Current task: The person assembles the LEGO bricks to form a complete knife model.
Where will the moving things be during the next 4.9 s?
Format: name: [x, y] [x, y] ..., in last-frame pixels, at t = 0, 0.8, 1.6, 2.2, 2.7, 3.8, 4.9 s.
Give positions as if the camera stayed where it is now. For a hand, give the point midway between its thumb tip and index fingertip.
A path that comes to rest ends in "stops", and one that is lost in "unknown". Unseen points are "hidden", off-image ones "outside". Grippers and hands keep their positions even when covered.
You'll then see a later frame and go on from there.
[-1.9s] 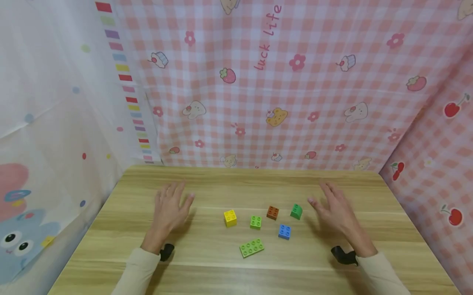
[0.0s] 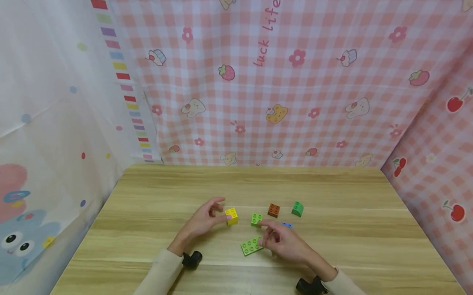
long lime green brick: [253, 246] [253, 246] [252, 244] [252, 238] [251, 224] [234, 214] [231, 215]
left hand: [227, 204] [232, 213] [231, 214] stops
right hand: [256, 230] [253, 237] [252, 239] [252, 233] [250, 222] [234, 211] [230, 213]

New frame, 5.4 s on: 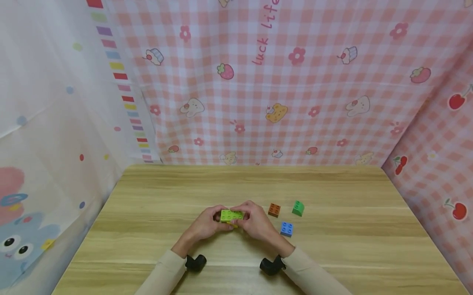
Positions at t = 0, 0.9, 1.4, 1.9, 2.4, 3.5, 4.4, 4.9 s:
right hand: [230, 213] [231, 214] [230, 213] [230, 214] [233, 211] [278, 214] [281, 224] [282, 226]

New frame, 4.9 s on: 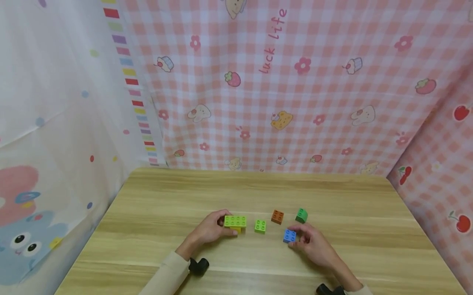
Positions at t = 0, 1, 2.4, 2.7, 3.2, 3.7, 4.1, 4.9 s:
blue square brick: [290, 237] [280, 220] [253, 208] [247, 209] [239, 213] [236, 216] stops
right hand: [286, 232] [276, 218] [250, 206] [245, 206] [237, 210] [234, 213] stops

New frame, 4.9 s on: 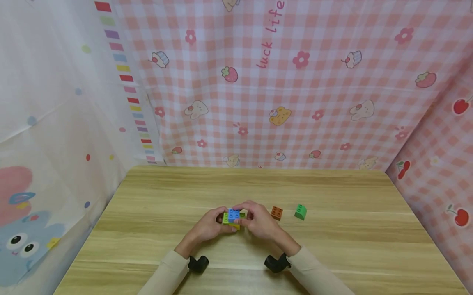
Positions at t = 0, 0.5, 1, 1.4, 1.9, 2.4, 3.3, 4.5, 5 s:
right hand: [233, 212] [232, 213] [233, 213] [234, 214] [234, 215] [234, 214] [253, 208] [258, 221] [258, 221]

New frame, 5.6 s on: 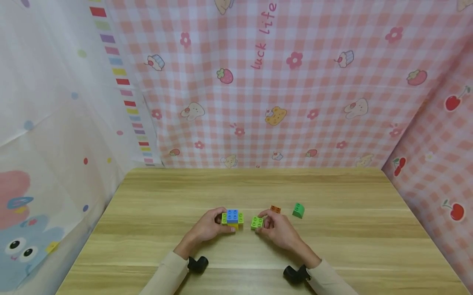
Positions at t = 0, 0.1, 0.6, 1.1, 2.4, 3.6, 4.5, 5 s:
lime green square brick: [257, 223] [257, 222] [255, 213] [251, 208] [234, 210] stops
right hand: [255, 221] [255, 220] [254, 212] [249, 207] [232, 207] [230, 209] stops

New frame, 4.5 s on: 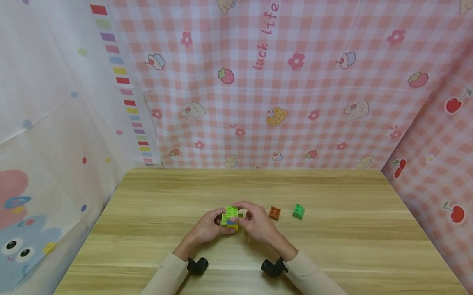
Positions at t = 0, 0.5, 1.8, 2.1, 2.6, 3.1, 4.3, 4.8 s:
right hand: [230, 210] [230, 211] [230, 210] [230, 210] [238, 208] [259, 202] [267, 207] [269, 210]

